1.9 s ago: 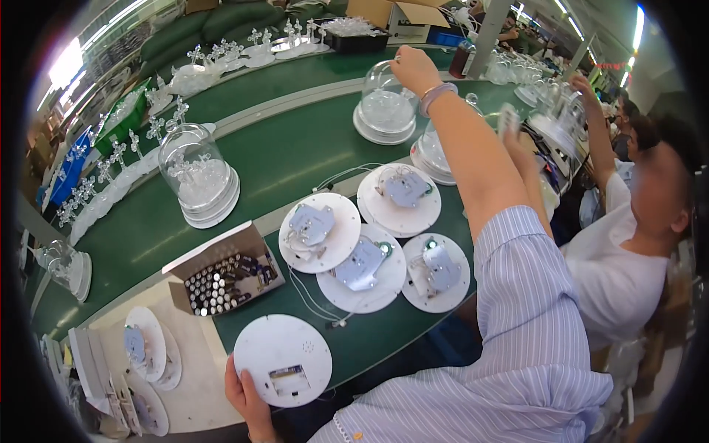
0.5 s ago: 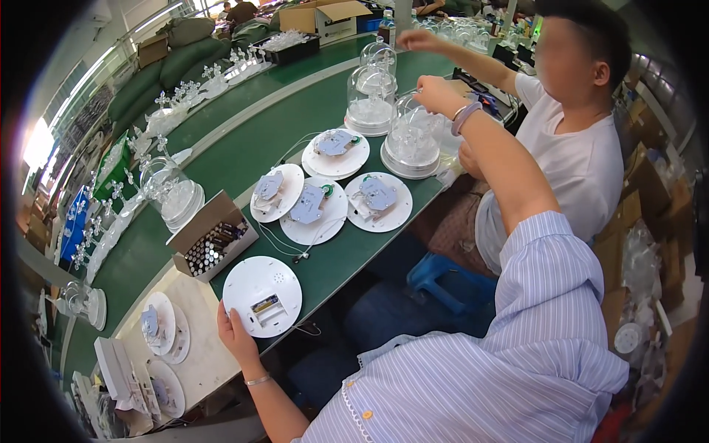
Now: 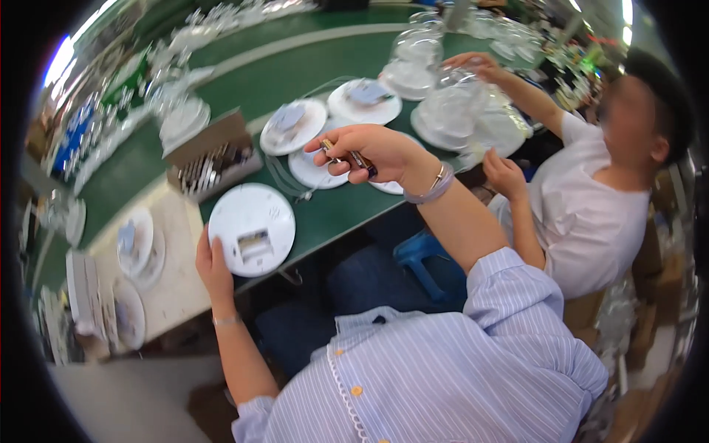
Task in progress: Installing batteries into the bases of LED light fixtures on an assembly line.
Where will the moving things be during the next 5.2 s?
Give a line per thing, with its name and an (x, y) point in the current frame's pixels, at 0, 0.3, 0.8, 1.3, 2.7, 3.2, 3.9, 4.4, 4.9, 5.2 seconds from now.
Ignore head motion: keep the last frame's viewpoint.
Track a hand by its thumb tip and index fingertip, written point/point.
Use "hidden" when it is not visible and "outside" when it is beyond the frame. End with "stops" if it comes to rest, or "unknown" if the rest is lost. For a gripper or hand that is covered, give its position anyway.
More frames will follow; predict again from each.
gold and blue AA battery: (330, 150) (291, 207) (291, 220) (288, 231) (247, 241) (255, 246) stops
gold and blue AA battery: (362, 164) (322, 220) (312, 229) hidden hidden hidden hidden hidden (277, 198) (257, 221)
left hand: (216, 239)/(213, 224) (221, 235)/(219, 221) (197, 263)/(194, 249) unknown
right hand: (330, 150)/(312, 147) (292, 203)/(274, 203) (295, 215)/(282, 217) (298, 225)/(286, 223) (262, 244)/(255, 229) (276, 236)/(262, 216) (290, 227)/(304, 228) (288, 230)/(299, 232) (278, 206)/(266, 193) (265, 222)/(254, 201)

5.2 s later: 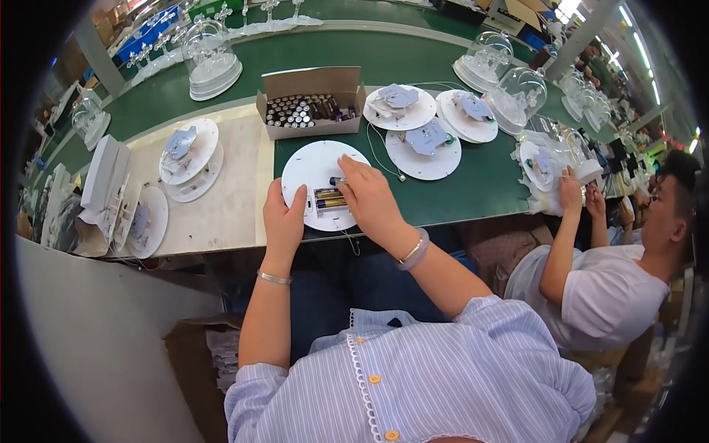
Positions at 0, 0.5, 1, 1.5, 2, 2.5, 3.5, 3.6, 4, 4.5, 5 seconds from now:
round white lamp base: (325, 185) (326, 186) (328, 187) (328, 187) (312, 179) (313, 179) (319, 185) (320, 185) (310, 183) stops
gold and blue AA battery: (331, 203) (331, 203) (331, 203) (331, 203) (322, 199) (323, 201) (327, 204) (327, 204) (319, 203) stops
gold and blue AA battery: (338, 182) (342, 203) (337, 216) (336, 216) (327, 209) (328, 210) (328, 214) (329, 214) (322, 214) stops
left hand: (303, 188)/(295, 180) (305, 187)/(297, 181) (305, 187)/(298, 182) (296, 186)/(297, 183) (278, 191)/(283, 183) (281, 194)/(284, 185) (289, 185)/(294, 182) (289, 186)/(293, 183) (273, 191)/(280, 181) (272, 193)/(278, 184) (267, 195)/(274, 184)
right hand: (345, 186)/(343, 161) (349, 206)/(351, 194) (352, 219)/(350, 210) (355, 208)/(374, 167) (339, 197)/(349, 181) (334, 204)/(355, 168) (340, 219)/(340, 212) (342, 218)/(342, 207) (330, 201)/(361, 158) (336, 204)/(344, 186) (333, 203)/(345, 177)

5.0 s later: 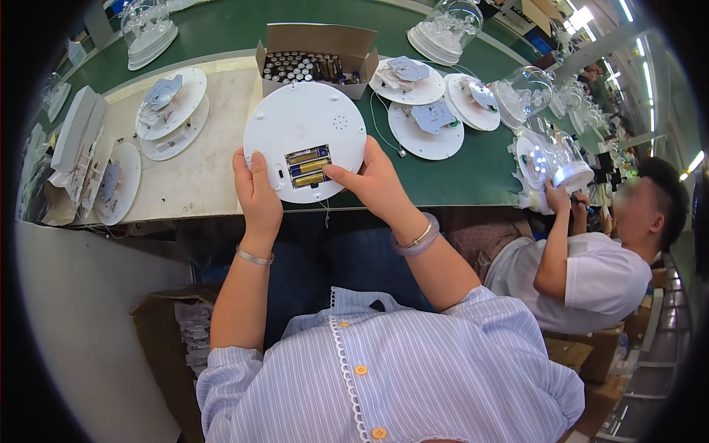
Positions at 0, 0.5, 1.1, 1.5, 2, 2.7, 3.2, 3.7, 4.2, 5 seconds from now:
round white lamp base: (305, 142) (301, 143) (315, 131) (177, 167) (71, 261) (83, 338) (193, 204) (420, 213) (461, 198) (444, 172)
gold and blue AA battery: (309, 167) (308, 169) (327, 168) hidden hidden hidden (265, 261) hidden hidden hidden
gold and blue AA battery: (310, 179) (309, 182) (331, 188) hidden hidden hidden (277, 270) hidden hidden hidden
left hand: (255, 155)/(263, 144) (256, 160)/(257, 147) (242, 158)/(250, 131) (158, 217)/(182, 175) (130, 307)/(148, 263) (148, 335)/(157, 365) (193, 307)/(194, 259) (407, 256)/(429, 250) (344, 193)/(349, 172) (298, 160)/(300, 155)
right hand: (329, 170)/(343, 144) (331, 172)/(347, 141) (356, 271)/(337, 243) (373, 268)/(367, 280) (378, 281)/(362, 288) (388, 317)/(371, 320) (421, 242)/(396, 230) (486, 208)/(440, 205) (497, 181)/(481, 179) (477, 157)/(481, 159)

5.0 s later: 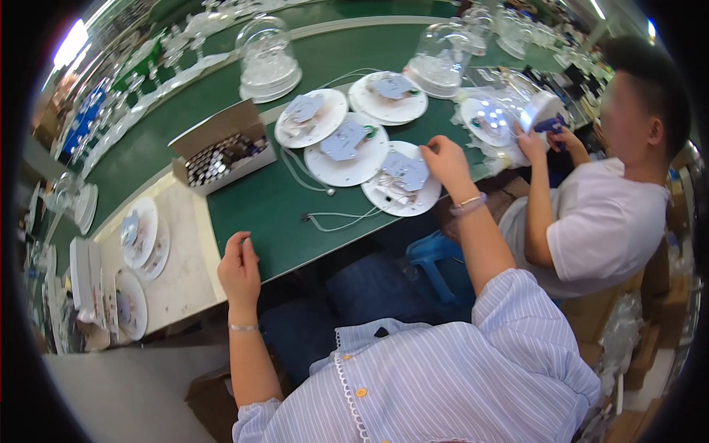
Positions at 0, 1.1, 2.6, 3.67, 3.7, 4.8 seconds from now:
round white lamp base: (138, 231) (122, 215) (250, 233) stops
left hand: (246, 241)/(248, 235) (129, 234)/(126, 215) (217, 238)/(222, 229) stops
right hand: (424, 148)/(432, 147) (310, 258)/(302, 256) (238, 153)/(234, 147) (243, 150)/(242, 152) (243, 151)/(242, 151) (236, 120)/(232, 132)

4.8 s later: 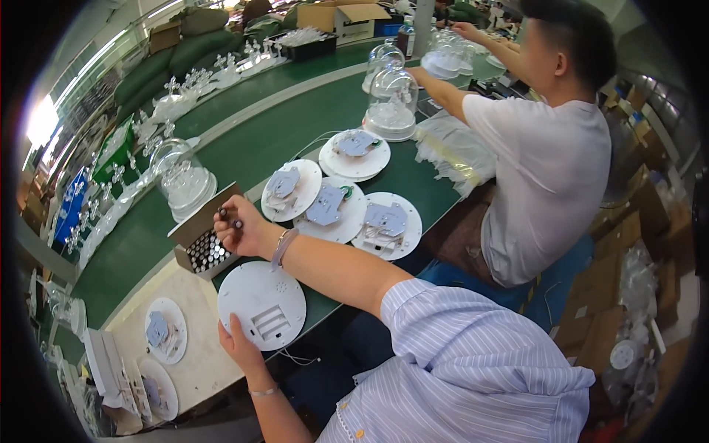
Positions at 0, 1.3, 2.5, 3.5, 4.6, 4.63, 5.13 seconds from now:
gold and blue AA battery: (224, 214) (217, 243) (258, 308) (258, 310) (261, 307) (260, 308) (256, 313)
gold and blue AA battery: (237, 224) (242, 228) (279, 304) (273, 300) (267, 278) (265, 279) (280, 274)
right hand: (221, 206)/(219, 217) (231, 241)/(237, 239) (268, 314)/(262, 305) (264, 311)/(262, 303) (279, 300)/(282, 283) (279, 300)/(281, 282) (269, 284)/(279, 286)

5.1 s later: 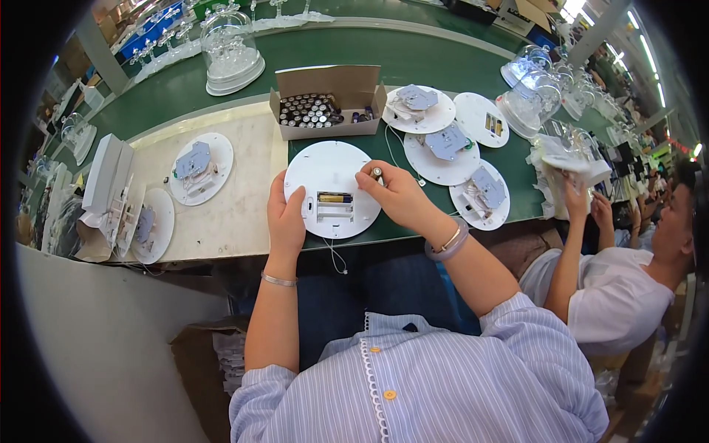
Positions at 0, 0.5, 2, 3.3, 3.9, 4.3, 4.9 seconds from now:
round white lamp base: (333, 189) hidden (331, 189) (329, 187) (332, 185) (332, 185) (309, 179)
gold and blue AA battery: (335, 198) (335, 198) (335, 198) (335, 198) (335, 198) (335, 198) (316, 189)
gold and blue AA battery: (377, 175) (337, 199) (335, 208) (335, 208) (334, 206) (334, 205) (313, 201)
gold and blue AA battery: hidden hidden hidden (350, 196) (334, 200) (345, 214) (313, 211)
right hand: (360, 178)/(366, 186) (353, 211)/(352, 198) (370, 208)/(379, 178) (369, 202)/(362, 187) (349, 208)/(338, 189) (360, 220)/(361, 209) (336, 204)/(366, 153)

